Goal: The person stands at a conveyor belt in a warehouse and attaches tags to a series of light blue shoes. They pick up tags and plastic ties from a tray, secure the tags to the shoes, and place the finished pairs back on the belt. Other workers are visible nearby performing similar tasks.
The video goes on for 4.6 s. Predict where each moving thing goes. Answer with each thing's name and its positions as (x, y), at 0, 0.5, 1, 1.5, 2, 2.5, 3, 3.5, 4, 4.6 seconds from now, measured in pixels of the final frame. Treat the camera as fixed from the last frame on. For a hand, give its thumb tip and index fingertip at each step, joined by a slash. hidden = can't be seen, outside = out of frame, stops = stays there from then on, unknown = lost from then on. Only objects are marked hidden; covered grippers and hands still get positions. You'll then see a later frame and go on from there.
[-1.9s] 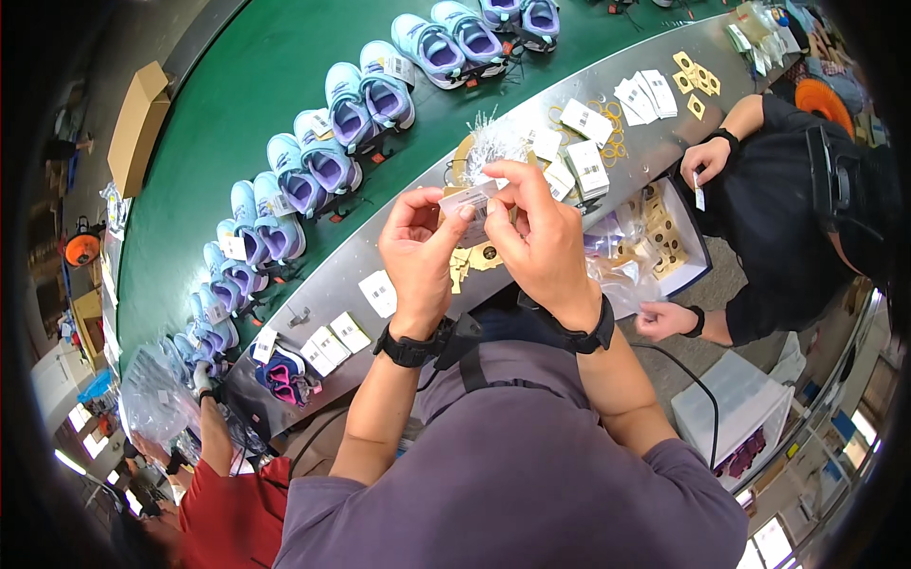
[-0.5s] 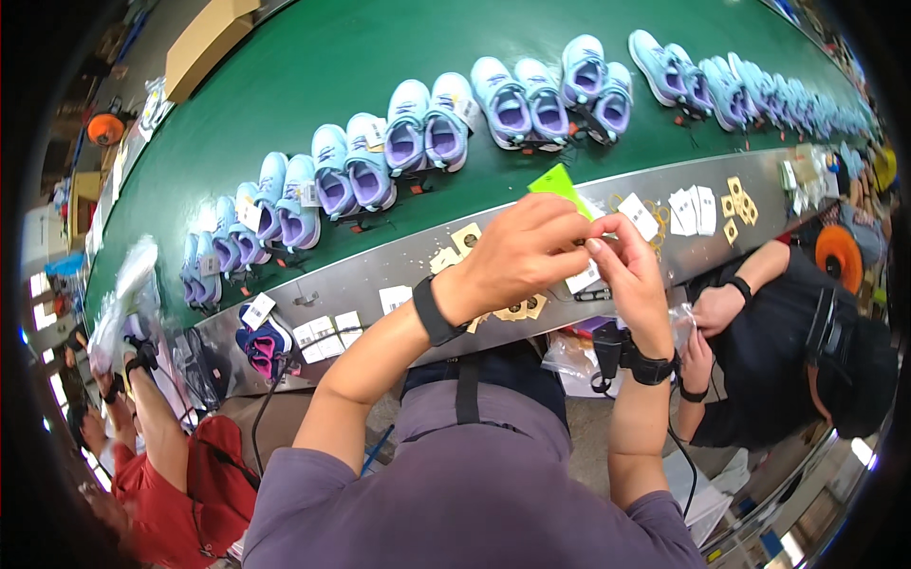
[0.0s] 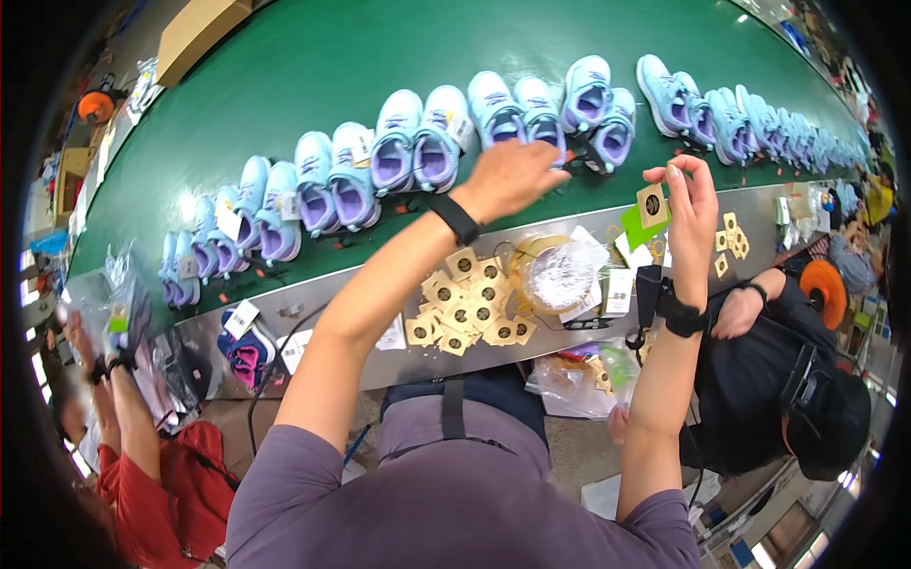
bundle of hang tags: (648, 213) (575, 195) (553, 159) (551, 142) (545, 133) (536, 138) (528, 144) stops
pair of light blue shoes: (515, 117) (517, 129) (512, 139) (499, 144) stops
left hand: (560, 181)/(554, 158) (532, 150)/(529, 143) (537, 134)/(540, 130) (537, 124)/(537, 121) (532, 115)/(539, 111) (535, 123)/(533, 103) (519, 129)/(518, 110) (560, 224)/(604, 198) (606, 281)/(641, 250) (439, 282)/(420, 281)
right hand: (673, 165)/(667, 166) (585, 171)/(574, 161) (550, 141)/(549, 140) (559, 118)/(556, 116) (560, 113)/(556, 106) (546, 121)/(544, 112) (526, 126)/(519, 118) (671, 227)/(668, 225) (647, 285)/(651, 283) (559, 316)/(567, 303)

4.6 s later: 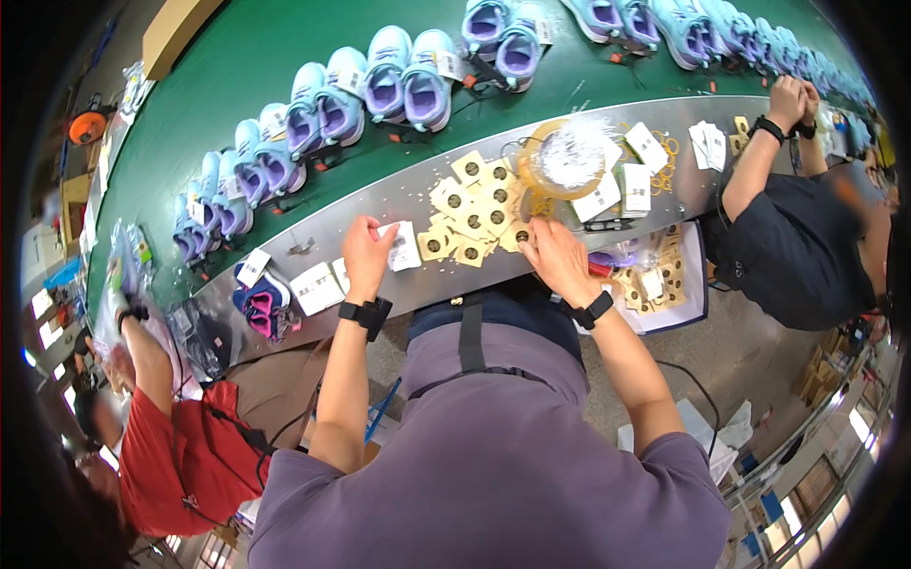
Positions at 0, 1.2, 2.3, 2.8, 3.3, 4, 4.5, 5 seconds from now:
bundle of hang tags: (401, 245) (524, 255) (569, 200) (627, 121) (711, 145) (624, 64) (590, 52) (578, 43)
pair of light blue shoes: (612, 20) (612, 20) (612, 20) (612, 20) (592, 7) (569, 27) (561, 44) (560, 42)
left hand: (394, 226)/(376, 229) (499, 240)/(499, 237) (549, 203)/(546, 199) (605, 178)/(622, 166) (616, 61)/(609, 45) (580, 88)/(576, 75) (569, 42)/(570, 41) (564, 41)/(567, 41)
right hand: (529, 243)/(535, 227) (525, 234)/(531, 242) (577, 202)/(577, 197) (631, 169)/(628, 163) (707, 142)/(704, 138) (630, 65)/(625, 61) (588, 45)/(585, 42) (581, 47)/(579, 50)

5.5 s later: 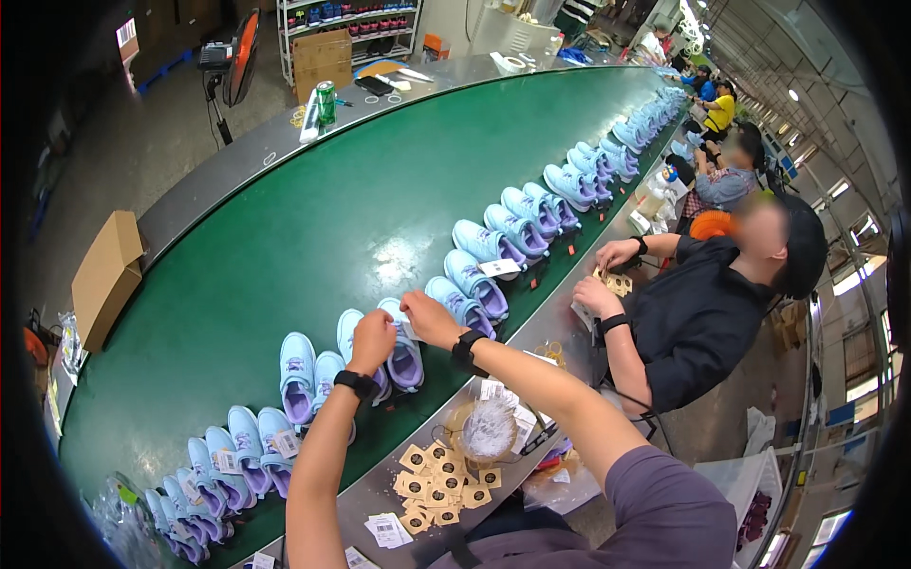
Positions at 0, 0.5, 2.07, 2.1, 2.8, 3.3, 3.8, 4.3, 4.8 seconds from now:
bundle of hang tags: hidden hidden hidden hidden hidden (418, 481) (415, 475) (489, 453) (526, 407)
left hand: (388, 325)/(389, 320) (383, 321)/(390, 318) (505, 419)/(484, 352) (510, 425)/(491, 357) (509, 381)/(497, 341) (400, 468)/(387, 476) (403, 470)/(394, 477) (480, 456)/(475, 455) (515, 401)/(503, 395)
right hand: (404, 311)/(403, 303) (395, 309)/(391, 303) (503, 402)/(498, 382) (505, 403)/(502, 384) (597, 335)/(594, 341) (490, 436)/(495, 425) (493, 423)/(497, 409) (509, 433)/(509, 430) (546, 393)/(544, 391)

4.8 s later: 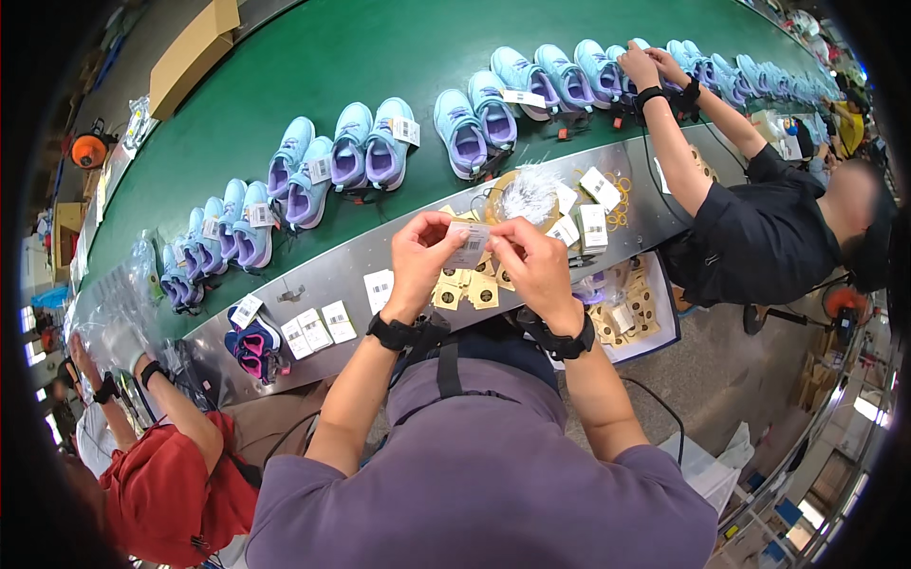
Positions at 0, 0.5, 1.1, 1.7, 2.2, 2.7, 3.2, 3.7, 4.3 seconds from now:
bundle of hang tags: (468, 242) (501, 227) (584, 138) (615, 148) (587, 128) (638, 70) (637, 87) (628, 87) (616, 80)
left hand: (464, 232)/(455, 222) (496, 226)/(491, 218) (568, 164)/(580, 155) (574, 122)/(569, 112) (551, 111)/(540, 107) (550, 97)/(538, 99) (580, 154)/(547, 129) (620, 172)/(595, 124) (622, 154)/(618, 127)
right hand: (498, 237)/(497, 232) (519, 226)/(522, 226) (596, 145)/(596, 142) (628, 111)/(624, 111) (578, 102)/(576, 104) (687, 72)/(697, 63) (685, 51)/(689, 46) (670, 53)/(679, 50) (650, 62)/(660, 55)

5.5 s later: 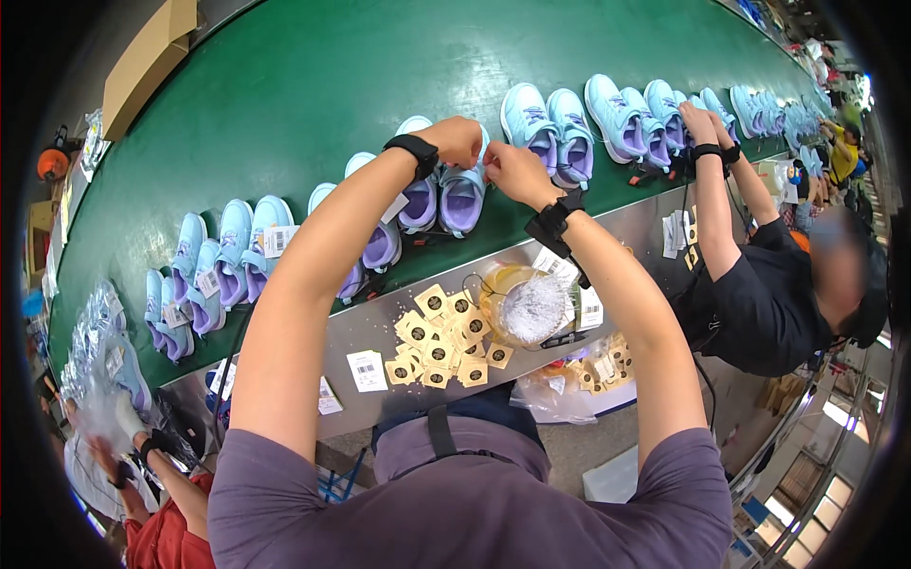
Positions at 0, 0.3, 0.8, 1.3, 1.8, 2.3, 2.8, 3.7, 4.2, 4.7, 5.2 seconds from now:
bundle of hang tags: (487, 174) (476, 165) (473, 162) (467, 163) (450, 172) (446, 167) (436, 173) stops
pair of light blue shoes: (440, 182) (439, 183) (409, 190) stops
bundle of hang tags: hidden hidden hidden hidden hidden hidden hidden (385, 344) (379, 330) (486, 337) (554, 281)
left hand: (466, 163)/(466, 160) (466, 159)/(464, 158) (460, 143)/(466, 144) (457, 152)/(456, 135) (446, 157)/(446, 137) (434, 148)/(435, 123) (403, 280)/(409, 267) (385, 339)/(362, 341) (374, 330)/(376, 332) (480, 339)/(477, 335) (564, 290)/(573, 282)
right hand: (489, 169)/(486, 163) (479, 166)/(477, 164) (477, 147)/(471, 142) (471, 145)/(472, 135) (453, 150)/(457, 141) (462, 144)/(467, 127) unknown

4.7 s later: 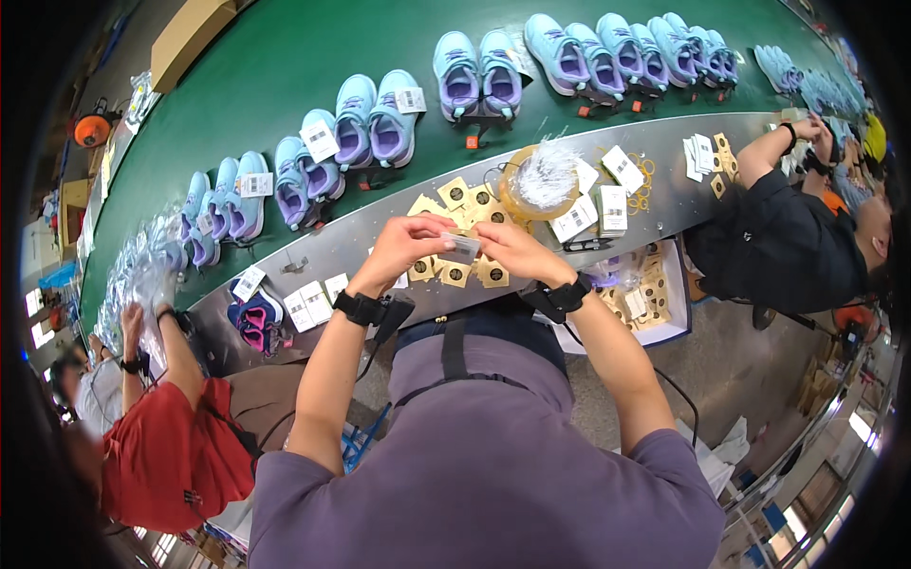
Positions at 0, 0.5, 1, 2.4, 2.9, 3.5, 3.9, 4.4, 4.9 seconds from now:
bundle of hang tags: (460, 246) (519, 176) (527, 153) (665, 89) (648, 98) (603, 105) (590, 92) (596, 89) (597, 80)
pair of light blue shoes: (572, 60) (572, 60) (572, 60) (575, 45) (565, 68) (556, 79) (556, 78) stops
left hand: (450, 243)/(447, 240) (531, 186)/(540, 177) (526, 141)/(521, 124) (639, 95)/(612, 85) (569, 118)/(570, 106) (571, 76)/(573, 78) (579, 78)/(579, 76) (579, 71)/(581, 68) (582, 59)/(583, 60)
right hand: (474, 241)/(472, 246) (551, 124)/(555, 117) (582, 131)/(578, 117) (678, 87)/(680, 85) (646, 86)/(647, 84) (599, 81)/(594, 75) (591, 84)/(588, 83) (602, 71)/(604, 68) (605, 59)/(597, 56)

